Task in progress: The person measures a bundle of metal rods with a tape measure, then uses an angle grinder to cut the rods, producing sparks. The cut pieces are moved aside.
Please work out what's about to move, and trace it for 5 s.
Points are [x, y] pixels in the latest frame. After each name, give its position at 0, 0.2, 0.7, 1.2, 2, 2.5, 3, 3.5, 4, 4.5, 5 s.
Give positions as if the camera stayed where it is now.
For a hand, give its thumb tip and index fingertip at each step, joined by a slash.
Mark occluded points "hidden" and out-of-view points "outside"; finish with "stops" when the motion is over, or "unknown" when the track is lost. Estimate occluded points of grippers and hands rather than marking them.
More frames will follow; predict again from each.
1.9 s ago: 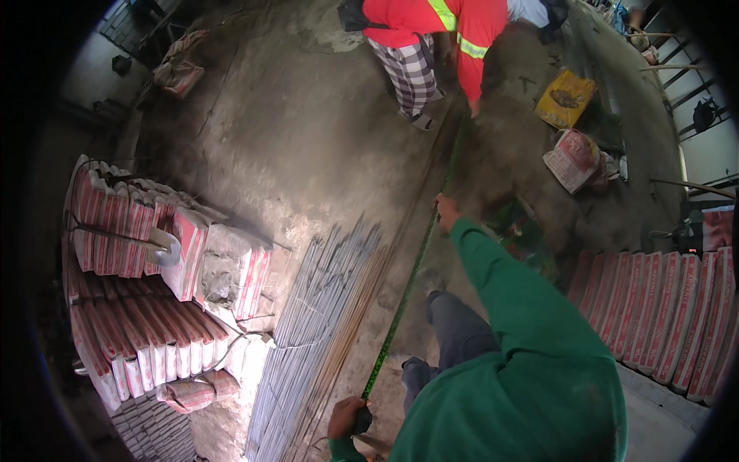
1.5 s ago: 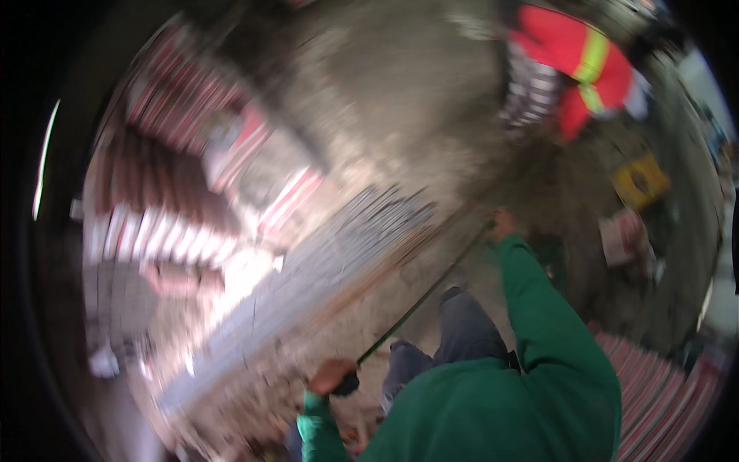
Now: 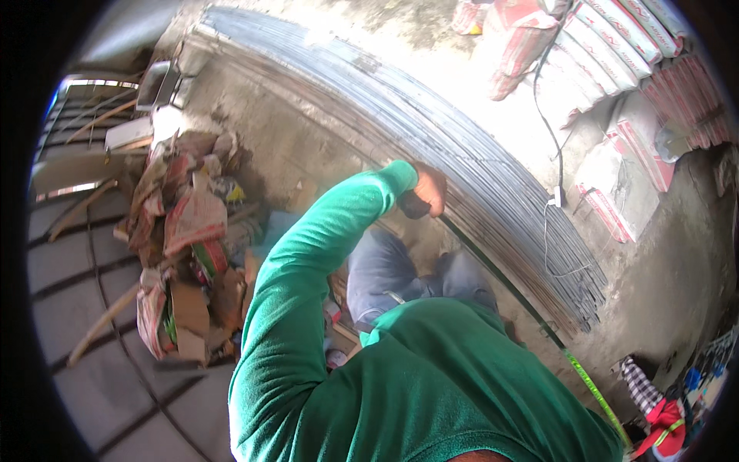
tape measure with green blade: [413, 206] [394, 167] [353, 108] [311, 104] [295, 120] [309, 92] [301, 95] [290, 110] [243, 101] [229, 93] [232, 81]
left hand: [431, 215]/[426, 212] [411, 174]/[411, 173] [370, 110]/[367, 117] [331, 104]/[327, 117] [316, 122]/[316, 134] [331, 93]/[331, 104] [327, 98]/[325, 111] [306, 110]/[305, 120] [254, 99]/[258, 109] [240, 90]/[240, 100] [244, 78]/[244, 87]
right hand: [501, 315]/[498, 322] [482, 307]/[480, 311] [350, 276]/[347, 274] [346, 136]/[346, 132] [327, 139]/[329, 133] [341, 111]/[351, 105] [336, 117]/[337, 110] [337, 135]/[331, 132] [332, 154]/[331, 150] [286, 156]/[302, 166] [256, 99]/[260, 96]

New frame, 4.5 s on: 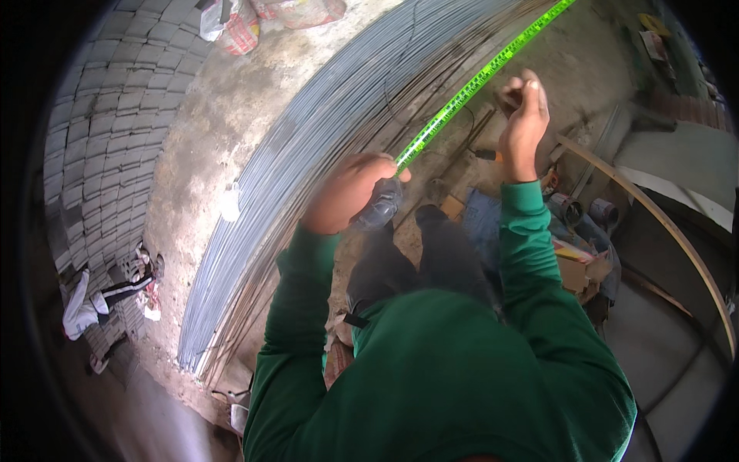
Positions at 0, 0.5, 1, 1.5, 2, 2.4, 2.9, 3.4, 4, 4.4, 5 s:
tape measure with green blade: [380, 204] [347, 205] [256, 241] [195, 302] [232, 268] [282, 214] [328, 185] [352, 177] [373, 151] [387, 152] [382, 150]
left hand: [389, 165]/[403, 176] [355, 167]/[369, 177] [254, 197]/[275, 203] [181, 258]/[208, 257] [234, 226]/[253, 233] [286, 182]/[301, 188] [333, 156]/[341, 162] [356, 157]/[356, 160] [376, 137]/[376, 140] [388, 138]/[388, 142] [383, 138]/[386, 142]
right hand: [528, 82]/[530, 75] [417, 135]/[400, 141] [303, 149]/[288, 148] [244, 144]/[233, 145] [286, 150]/[280, 152] [324, 139]/[321, 145] [349, 142]/[345, 148] [422, 151]/[417, 158] [406, 140]/[406, 144] [414, 129]/[410, 133] [404, 127]/[399, 126]

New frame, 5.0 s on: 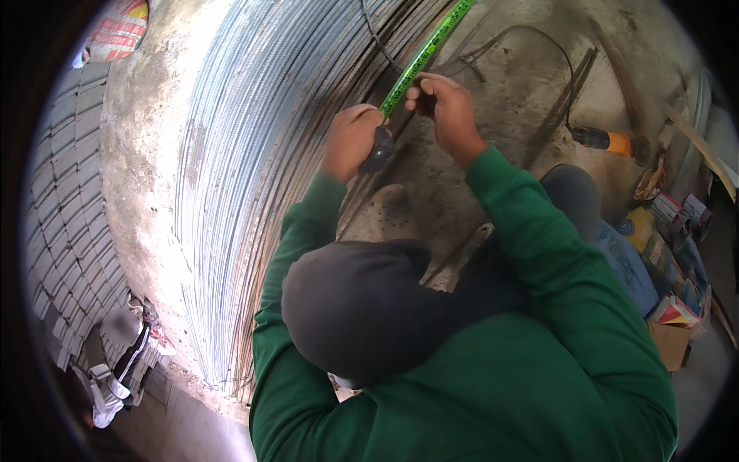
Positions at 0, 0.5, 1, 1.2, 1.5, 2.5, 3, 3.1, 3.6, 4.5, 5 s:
tape measure with green blade: [378, 149] [292, 200] [254, 234] [254, 239] [262, 239] [289, 238] [287, 244] [282, 248] [283, 271] [328, 213] [377, 169]
left hand: [376, 116]/[385, 124] [280, 150]/[295, 155] [236, 185]/[253, 185] [238, 187]/[253, 191] [246, 187]/[262, 193] [273, 182]/[289, 189] [269, 184]/[286, 187] [261, 188]/[281, 191] [256, 196]/[281, 197] [328, 135]/[340, 145] [373, 88]/[380, 104]
right hand: [427, 80]/[413, 79] [355, 102]/[331, 99] [339, 108]/[312, 110] [341, 112]/[310, 110] [346, 100]/[316, 93] [384, 61]/[352, 74] [384, 69]/[346, 70] [380, 76]/[341, 75] [402, 65]/[348, 65] [401, 63]/[388, 84] [449, 36]/[438, 60]

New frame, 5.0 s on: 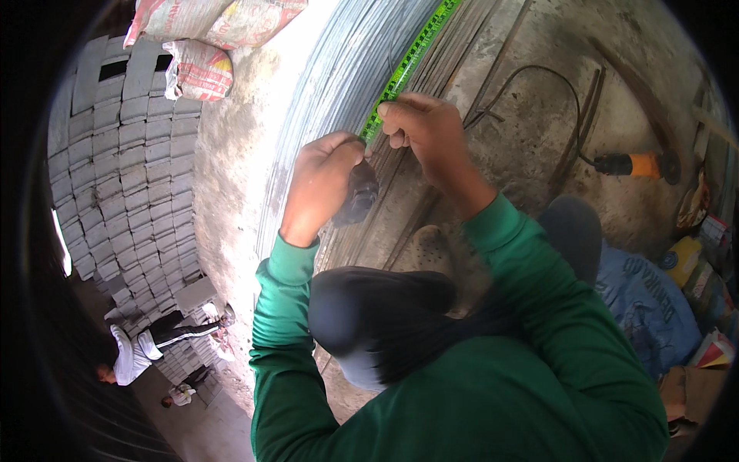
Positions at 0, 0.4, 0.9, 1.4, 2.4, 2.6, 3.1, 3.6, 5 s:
tape measure with green blade: [358, 194] [358, 193] [423, 161] [458, 161] [465, 157] [465, 156] [462, 160] [450, 155] [391, 95]
left hand: [355, 148]/[366, 157] [368, 144]/[377, 155] [425, 134]/[430, 141] [455, 135]/[454, 138] [458, 136]/[456, 139] [458, 136]/[456, 138] [458, 136]/[455, 142] [449, 132]/[445, 139] [379, 62]/[378, 64]
right hand: [385, 110]/[386, 125] [395, 107]/[398, 123] [446, 119]/[443, 127] [480, 139]/[478, 146] [475, 130]/[477, 127] [474, 128]/[481, 127] [474, 129]/[476, 140] [472, 127]/[477, 138] [469, 124]/[486, 121]

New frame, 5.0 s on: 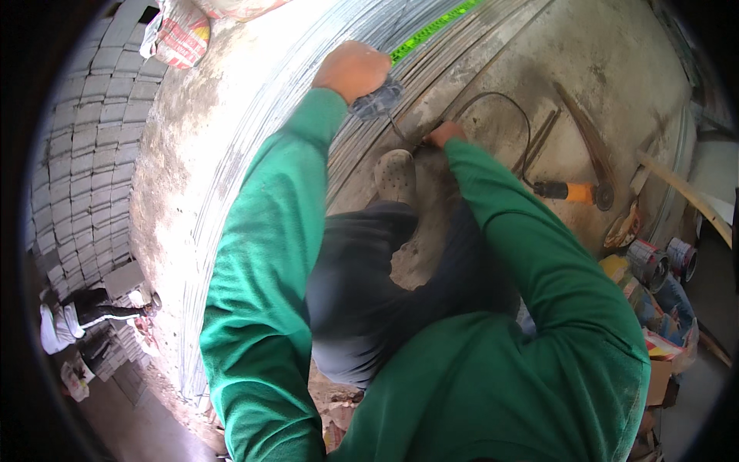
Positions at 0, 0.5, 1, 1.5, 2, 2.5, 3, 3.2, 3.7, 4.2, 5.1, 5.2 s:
tape measure with green blade: [378, 99] [380, 104] [368, 98] [356, 105] [351, 106] [374, 117] [392, 104] [389, 99] [398, 108] [390, 103] stops
left hand: [378, 69]/[373, 69] [376, 73]/[377, 72] [378, 69]/[373, 77] [363, 81]/[357, 88] [360, 80]/[357, 88] [384, 92]/[388, 103] [396, 76]/[405, 89] [395, 64]/[405, 77] [410, 65]/[418, 89] [405, 60]/[411, 84] stops
right hand: [424, 138]/[440, 137] [427, 135]/[440, 135] [425, 137]/[439, 139] [429, 138]/[441, 140] [441, 128]/[445, 123] [441, 50]/[426, 62] [415, 48]/[416, 57] [406, 49]/[405, 55] [438, 30]/[431, 36] [427, 26]/[425, 34] [433, 37]/[425, 45] [450, 6]/[440, 14]

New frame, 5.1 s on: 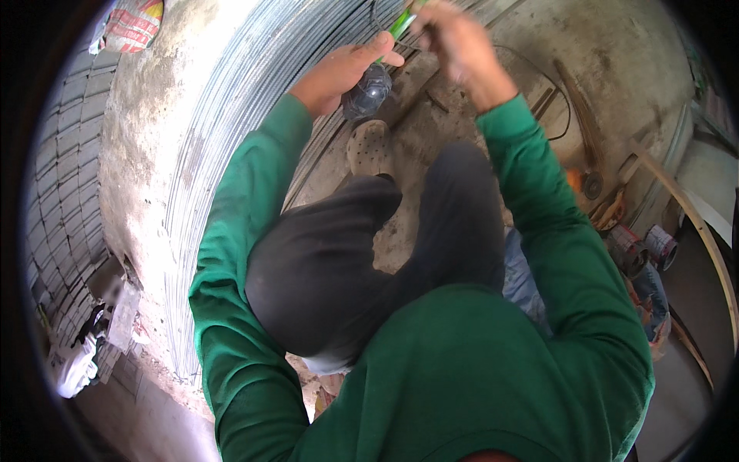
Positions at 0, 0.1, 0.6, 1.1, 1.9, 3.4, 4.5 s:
tape measure with green blade: [367, 92] [364, 94] [358, 109] [353, 119] [315, 145] hidden hidden
brown stick broom: [580, 112] [580, 112] [580, 112] [580, 112] [580, 112] [505, 129] [459, 160]
left hand: [387, 35]/[397, 62] [384, 37]/[394, 61] [390, 53]/[392, 78] [380, 62]/[389, 94] [330, 120]/[320, 112] [344, 175]/[343, 172] [345, 181]/[342, 175]
right hand: [423, 11]/[412, 19] outside [458, 1]/[441, 6] [395, 57]/[392, 71] [489, 58]/[483, 62] [450, 120]/[457, 115] [412, 139]/[418, 126]

